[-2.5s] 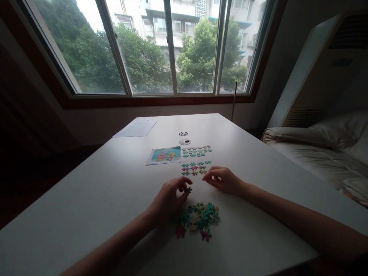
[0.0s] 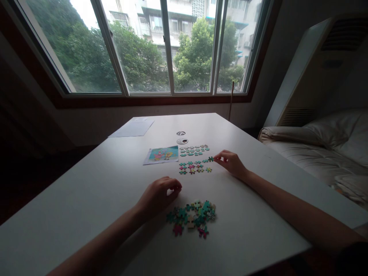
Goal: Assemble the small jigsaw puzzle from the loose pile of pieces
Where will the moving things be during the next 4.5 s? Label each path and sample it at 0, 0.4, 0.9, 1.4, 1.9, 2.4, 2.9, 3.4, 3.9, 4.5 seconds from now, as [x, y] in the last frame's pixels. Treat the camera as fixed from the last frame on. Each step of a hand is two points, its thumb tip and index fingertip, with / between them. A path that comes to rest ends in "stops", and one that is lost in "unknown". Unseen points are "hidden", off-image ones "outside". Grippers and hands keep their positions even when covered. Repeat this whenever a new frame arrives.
green and yellow puzzle piece: [210, 159] [210, 161] [210, 162] [217, 168] [217, 169] [214, 167] stops
green puzzle edge piece: hidden hidden hidden hidden hidden hidden [191, 201] [192, 183] [191, 179] [201, 166]
left hand: [177, 190]/[180, 191] [177, 190]/[181, 192] [179, 190]/[182, 191] [177, 190]/[180, 191] [179, 189]/[181, 190] [191, 200]/[198, 195] [197, 207]/[201, 202] [192, 183]/[191, 183] [193, 183]/[191, 187] [192, 194]/[197, 192]
right hand: [216, 160]/[215, 160] [214, 162]/[214, 162] [215, 163]/[214, 163] [220, 169]/[220, 168] [220, 170]/[219, 168] [217, 169]/[214, 169] [206, 177]/[204, 178] [196, 189]/[196, 186] [196, 186]/[195, 178] [204, 173]/[203, 164]

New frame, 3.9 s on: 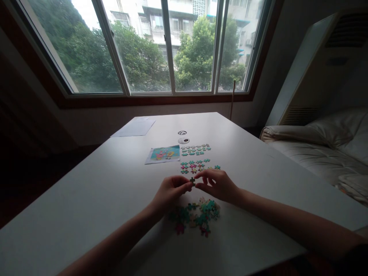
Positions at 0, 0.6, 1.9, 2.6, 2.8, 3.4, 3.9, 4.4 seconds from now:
green puzzle edge piece: [193, 181] [202, 168] [209, 143] [206, 143] [210, 146] stops
teal puzzle piece: hidden hidden hidden [183, 180] [188, 181] [193, 189] [195, 184] [195, 180]
left hand: [194, 184]/[193, 188] [194, 196]/[198, 193] [183, 186]/[186, 187] [183, 185]/[184, 184] [187, 186]/[188, 185] [188, 190]/[191, 191] [190, 186]/[192, 186] [189, 185]/[190, 180]
right hand: [197, 187]/[196, 180] [206, 174]/[205, 166] [209, 145]/[210, 142] [207, 144]/[207, 144] [202, 158]/[200, 159] [198, 192]/[197, 190] [200, 186]/[199, 184] [203, 180]/[200, 180]

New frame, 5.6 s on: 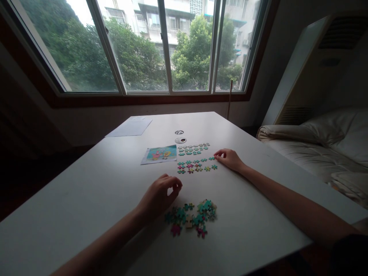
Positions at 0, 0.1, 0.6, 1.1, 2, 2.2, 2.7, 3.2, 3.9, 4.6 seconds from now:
green patterned puzzle piece: [189, 207] [189, 207] [189, 202] [185, 195] [190, 188] [190, 188] [210, 154] [219, 165] stops
teal puzzle edge piece: hidden hidden hidden hidden hidden hidden hidden hidden [177, 206] [189, 181]
left hand: [178, 188]/[181, 189] [180, 188]/[182, 190] [186, 201]/[191, 201] [182, 191]/[184, 193] [188, 187]/[186, 188] [189, 188]/[188, 186] [179, 214]/[182, 205] [175, 214]/[179, 208] [176, 211]/[177, 209] [188, 183]/[185, 186]
right hand: [216, 157]/[215, 157] [215, 158]/[214, 158] [212, 158]/[211, 158] [200, 184]/[199, 185] [195, 186]/[194, 185] [195, 186]/[195, 186] [217, 157]/[215, 156] [223, 164]/[222, 164] [221, 165]/[220, 165] [197, 188]/[196, 178]

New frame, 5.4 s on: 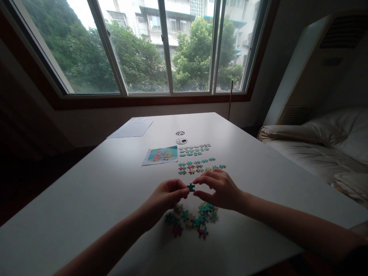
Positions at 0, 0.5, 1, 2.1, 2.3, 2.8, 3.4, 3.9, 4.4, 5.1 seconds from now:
teal puzzle edge piece: [191, 187] [201, 172] [208, 162] [201, 152] stops
pale multicolored puzzle edge piece: hidden hidden hidden hidden hidden [169, 207] [180, 193] [185, 194] [194, 174] [203, 167]
left hand: [191, 190]/[185, 194] [182, 198]/[181, 197] [175, 215]/[178, 210] [165, 210]/[168, 208] [165, 208]/[169, 207] [172, 209]/[174, 207] [183, 189]/[184, 188] [186, 191]/[186, 183] [180, 203]/[183, 202] [178, 203]/[181, 203]
right hand: [196, 195]/[195, 185] [207, 177]/[205, 171] [212, 168]/[211, 162] [202, 154]/[201, 153] [201, 153]/[200, 153] [195, 187]/[193, 186] [193, 194]/[190, 189] [191, 201]/[189, 190] [202, 178]/[200, 170] [207, 169]/[206, 163]

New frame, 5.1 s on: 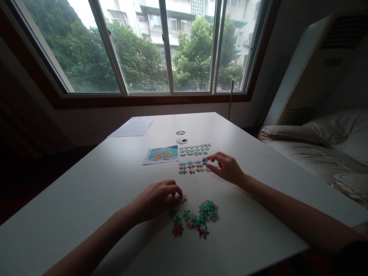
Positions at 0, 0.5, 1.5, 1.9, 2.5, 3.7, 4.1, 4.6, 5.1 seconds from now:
pale multicolored puzzle edge piece: [205, 161] [211, 142] [210, 141] [212, 143] stops
green and pink puzzle piece: [183, 199] [181, 195] [181, 192] [179, 192] [185, 190] [187, 190] [207, 159] [207, 159] [209, 164]
left hand: [179, 199]/[182, 200] [177, 195]/[181, 197] [178, 195]/[181, 194] [175, 193]/[180, 194] [183, 189]/[183, 194] [184, 189]/[183, 195] [177, 190]/[176, 195] [177, 190]/[176, 196] [180, 191]/[179, 196]
right hand: [209, 166]/[207, 160] [213, 143]/[214, 142] [212, 143]/[211, 142] [210, 143]/[209, 142] [194, 193]/[192, 190] [196, 190]/[194, 189] [213, 160]/[211, 159] [212, 160]/[211, 160] [211, 164]/[210, 164]

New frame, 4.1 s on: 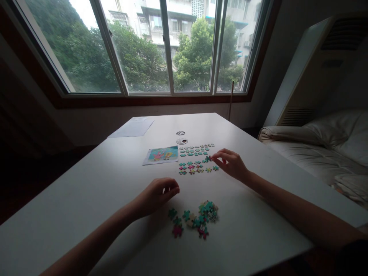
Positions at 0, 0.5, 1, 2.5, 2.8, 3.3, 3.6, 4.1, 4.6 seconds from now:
dark teal puzzle piece: hidden hidden hidden [203, 201] [198, 196] [196, 193] [188, 177] [193, 173] [210, 153]
left hand: [178, 190]/[177, 195] [178, 190]/[177, 196] [181, 191]/[181, 196] [184, 195]/[183, 201] [193, 197]/[192, 201] [197, 197]/[193, 200] [192, 181]/[184, 186] [196, 191]/[194, 192] [193, 207]/[199, 208]
right hand: [214, 160]/[213, 159] [214, 161]/[212, 160] [212, 164]/[211, 164] [207, 202]/[204, 198] [200, 196]/[196, 192] [195, 186]/[194, 180] [195, 185]/[197, 182] [199, 176]/[199, 175] [215, 156]/[214, 155]

